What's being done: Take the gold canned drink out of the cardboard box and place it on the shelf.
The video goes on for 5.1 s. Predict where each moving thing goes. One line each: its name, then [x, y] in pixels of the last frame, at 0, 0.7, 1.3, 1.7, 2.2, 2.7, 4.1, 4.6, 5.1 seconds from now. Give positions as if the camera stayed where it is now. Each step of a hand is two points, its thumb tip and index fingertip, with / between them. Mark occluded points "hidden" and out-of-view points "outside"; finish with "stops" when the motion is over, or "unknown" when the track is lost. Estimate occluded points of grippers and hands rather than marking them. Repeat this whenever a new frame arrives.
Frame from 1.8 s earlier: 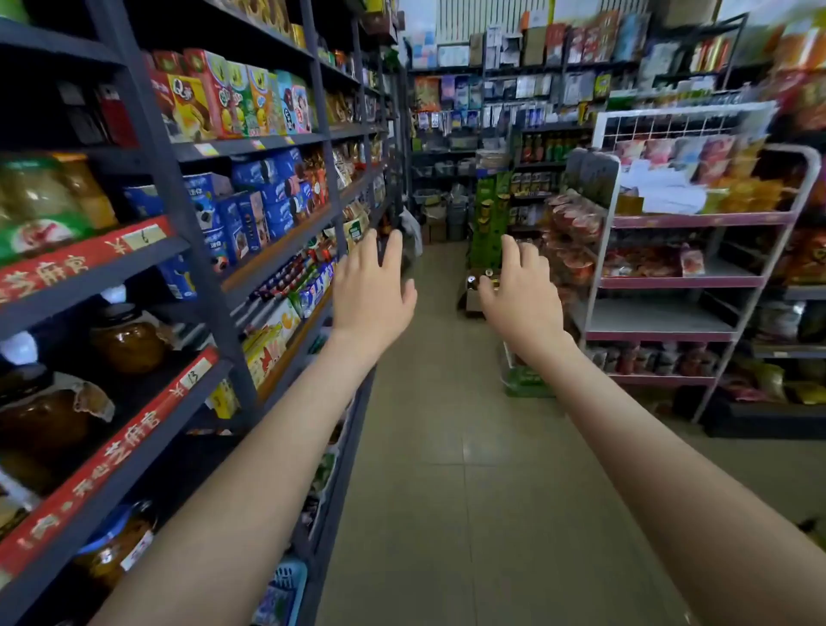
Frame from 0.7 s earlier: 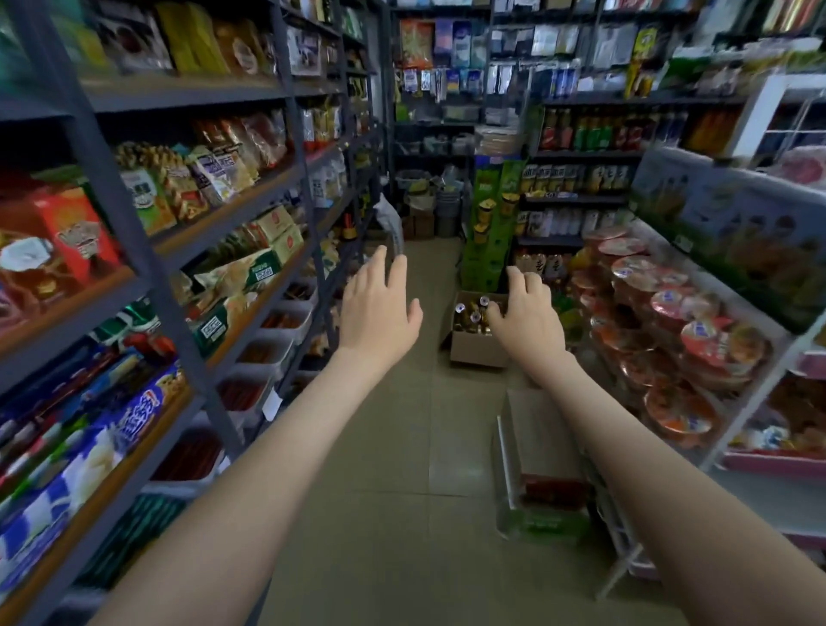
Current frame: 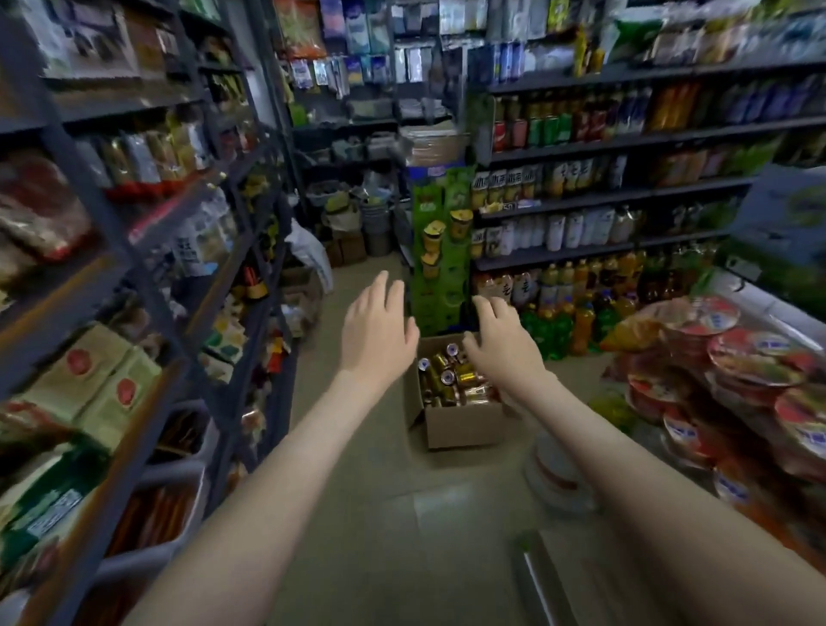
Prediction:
left hand: [409, 315]/[394, 278] [431, 217]/[424, 199] [438, 190]/[434, 177] [426, 199]/[422, 186] [415, 208]/[404, 197] [402, 220]/[385, 212] [469, 308]/[453, 309] [471, 362]/[456, 363] [470, 370]/[451, 380]
right hand: [468, 329]/[479, 293] [451, 229]/[454, 212] [454, 200]/[459, 187] [442, 197]/[442, 184] [424, 205]/[417, 194] [401, 224]/[386, 214] [464, 294]/[447, 293] [468, 354]/[452, 354] [469, 374]/[449, 369]

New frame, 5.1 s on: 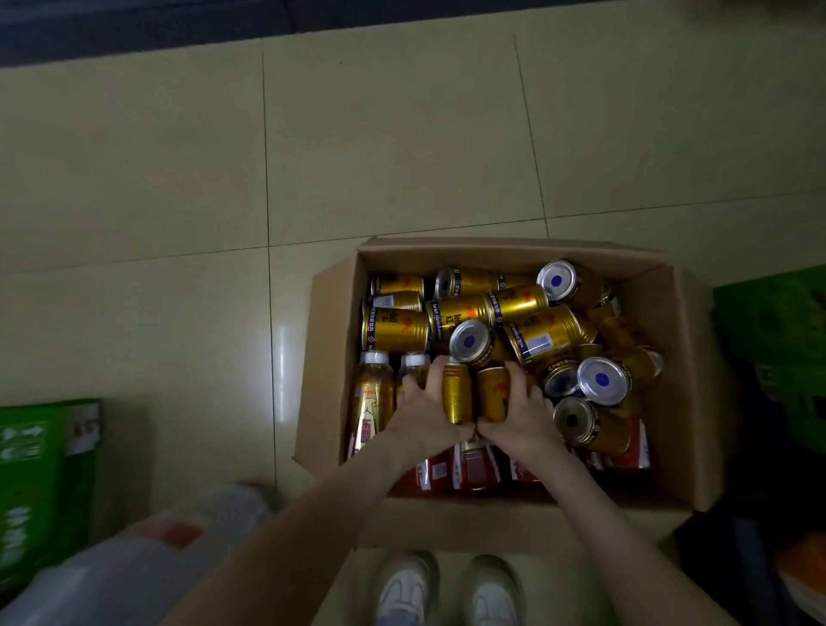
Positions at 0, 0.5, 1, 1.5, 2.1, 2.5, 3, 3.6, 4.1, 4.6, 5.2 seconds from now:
gold drink can: [456, 394] [457, 431] hidden hidden hidden hidden hidden hidden hidden hidden hidden
gold drink can: [494, 392] [516, 435] hidden hidden hidden hidden hidden hidden hidden hidden hidden
left hand: [474, 424]/[446, 349] [482, 466]/[448, 396] unknown
right hand: [473, 418]/[511, 357] [503, 443]/[531, 391] unknown

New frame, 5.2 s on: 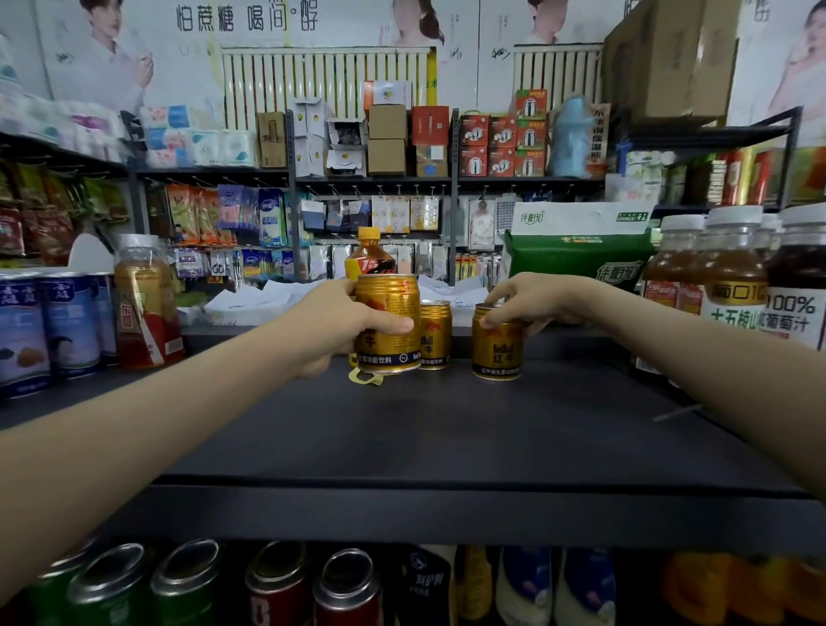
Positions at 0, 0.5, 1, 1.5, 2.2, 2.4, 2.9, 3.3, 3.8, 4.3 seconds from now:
gold drink can: [387, 323] [367, 334] [454, 361] [532, 362] [543, 338] [527, 337] [536, 336] [534, 336] [537, 351] [537, 351]
gold drink can: [497, 342] [480, 340] stops
left hand: [415, 328]/[399, 295] [388, 337]/[377, 312] [476, 372]/[462, 323] [507, 372]/[502, 327] [454, 341]/[482, 286] [461, 346]/[486, 294] [457, 350]/[484, 291] [461, 360]/[480, 295] [402, 340]/[392, 312] outside
right hand: [481, 319]/[484, 306] [457, 319]/[479, 319] [460, 331]/[424, 308] [528, 344]/[496, 319] [540, 332]/[518, 298] [523, 331]/[506, 301] [529, 341]/[508, 287] [534, 356]/[510, 291] [470, 323]/[451, 286] outside

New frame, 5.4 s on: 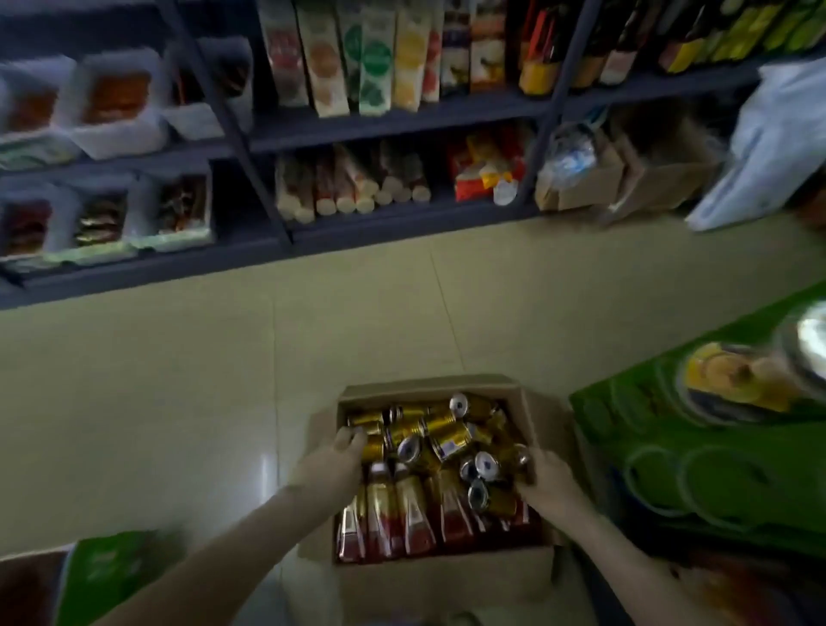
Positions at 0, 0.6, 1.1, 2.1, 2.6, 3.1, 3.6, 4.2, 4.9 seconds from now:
gold drink can: [452, 440] [461, 435] [464, 434] outside hidden hidden hidden hidden hidden
left hand: [361, 462]/[366, 428] [463, 454]/[455, 416] [471, 454]/[455, 425] unknown
right hand: [503, 479]/[510, 456] [482, 475]/[505, 437] [489, 481]/[490, 447] unknown

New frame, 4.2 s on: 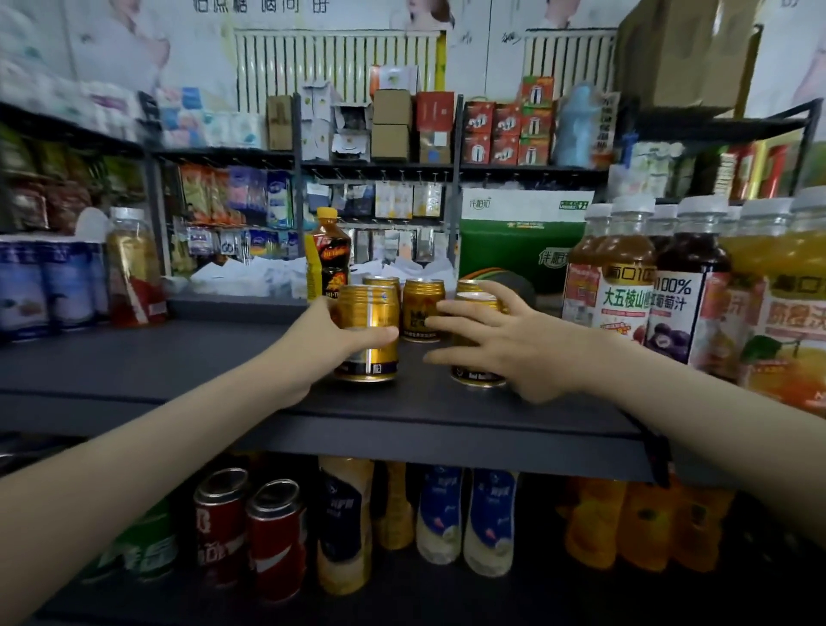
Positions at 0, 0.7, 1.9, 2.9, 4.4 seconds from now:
gold drink can: [366, 333] [372, 333] [348, 331] [359, 314] [355, 316]
gold drink can: [479, 338] [508, 318] [511, 327] [507, 309] [507, 309]
left hand: [404, 333]/[365, 302] [398, 334]/[380, 304] [370, 342]/[363, 305] [384, 322]/[348, 305] [299, 339]/[326, 320]
right hand: [503, 366]/[422, 347] [490, 312]/[518, 305] [485, 319]/[474, 275] [449, 303]/[438, 256] [345, 300]/[344, 280]

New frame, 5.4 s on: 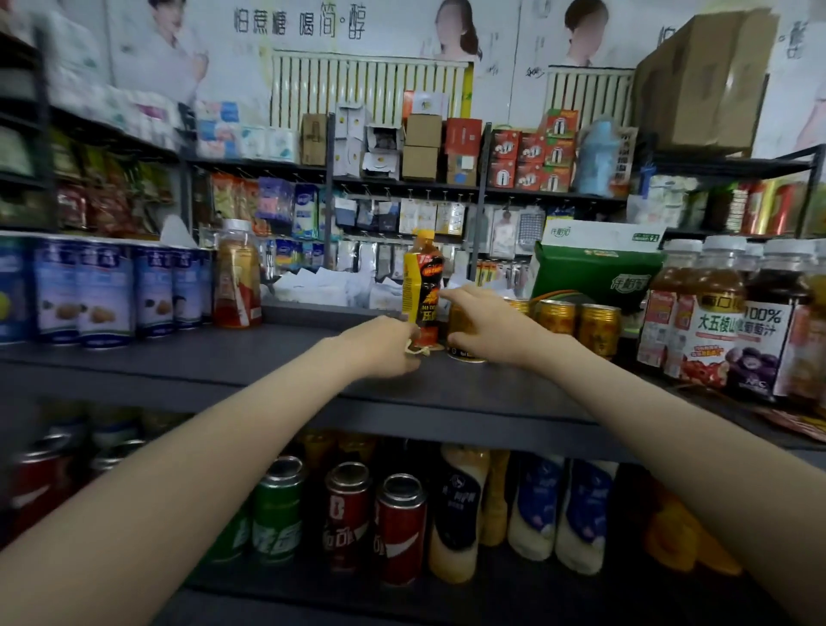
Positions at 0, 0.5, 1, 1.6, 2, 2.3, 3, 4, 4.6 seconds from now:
left hand: [420, 359]/[422, 338] outside unknown
right hand: [447, 335]/[437, 285] outside/[1, 620] unknown

